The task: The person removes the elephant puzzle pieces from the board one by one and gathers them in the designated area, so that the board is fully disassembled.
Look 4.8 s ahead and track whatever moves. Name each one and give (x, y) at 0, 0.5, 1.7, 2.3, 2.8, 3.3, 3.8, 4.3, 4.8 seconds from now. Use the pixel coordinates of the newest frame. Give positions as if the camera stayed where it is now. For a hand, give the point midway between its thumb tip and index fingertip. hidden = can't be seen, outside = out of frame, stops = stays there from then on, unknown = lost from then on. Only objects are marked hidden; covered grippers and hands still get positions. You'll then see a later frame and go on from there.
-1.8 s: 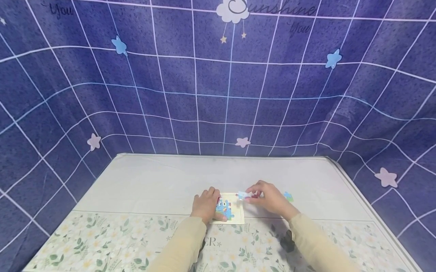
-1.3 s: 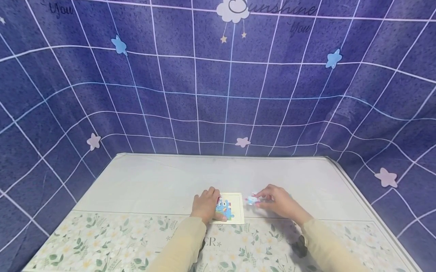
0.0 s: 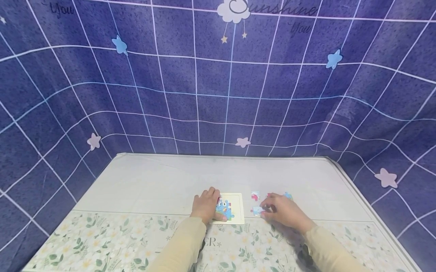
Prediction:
blue elephant eye puzzle piece: (225, 206) (225, 206) (225, 206) (225, 205) (225, 205) (226, 205) (226, 205) (229, 202) (234, 199)
right hand: (257, 211) (254, 205) (227, 203) (222, 207) (222, 207) (222, 207) (225, 208) (228, 204) (233, 200)

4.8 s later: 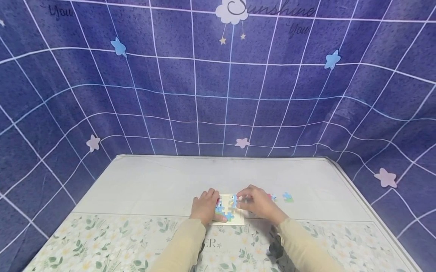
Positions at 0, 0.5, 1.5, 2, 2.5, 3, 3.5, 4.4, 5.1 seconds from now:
blue elephant eye puzzle piece: (234, 200) (245, 200) (267, 201) (272, 207) (275, 211) (275, 211) hidden hidden (276, 212)
right hand: (233, 201) (244, 200) (265, 201) (272, 208) (273, 213) (272, 211) (265, 205) (241, 211) (229, 213)

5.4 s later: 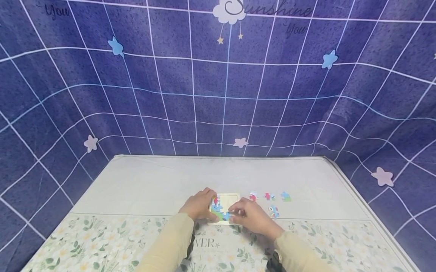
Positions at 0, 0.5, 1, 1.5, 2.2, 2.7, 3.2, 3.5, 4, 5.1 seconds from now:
blue and green puzzle piece: (225, 216) (226, 216) (226, 216) (226, 216) (228, 212) (229, 211) (229, 208) (237, 205) (251, 199) (284, 203)
right hand: (225, 215) (223, 217) (223, 218) (222, 218) (226, 215) (227, 213) (228, 209) (235, 205) (250, 200) (283, 205)

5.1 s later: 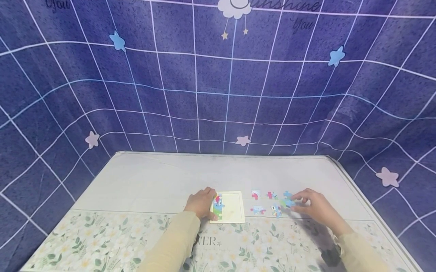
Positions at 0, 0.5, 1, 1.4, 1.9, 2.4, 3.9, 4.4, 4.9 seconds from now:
blue and green puzzle piece: (287, 202) (292, 209) stops
right hand: (286, 205) (291, 210) (291, 209) (279, 204) (260, 202) (244, 202) (217, 203) (217, 202) (216, 199)

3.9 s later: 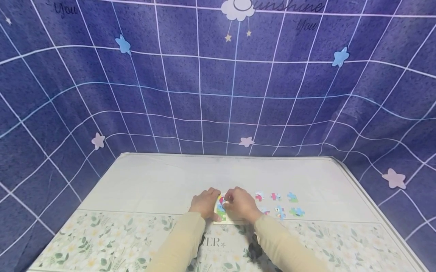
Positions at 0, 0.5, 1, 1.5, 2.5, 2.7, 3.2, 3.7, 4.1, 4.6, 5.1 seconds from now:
yellow and pink puzzle piece: (222, 199) (222, 199) (223, 198) (224, 199) (229, 196) (233, 197) (245, 200) (256, 207) (262, 216) (265, 225) (265, 227)
right hand: (221, 204) (220, 203) (220, 200) (222, 200) (227, 196) (230, 196) (242, 199) (254, 207) (259, 215) (263, 223) (262, 229)

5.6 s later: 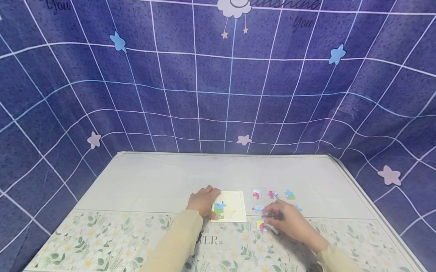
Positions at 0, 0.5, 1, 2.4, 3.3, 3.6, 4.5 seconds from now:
right hand: (259, 217) (252, 210) (241, 206) (217, 207) stops

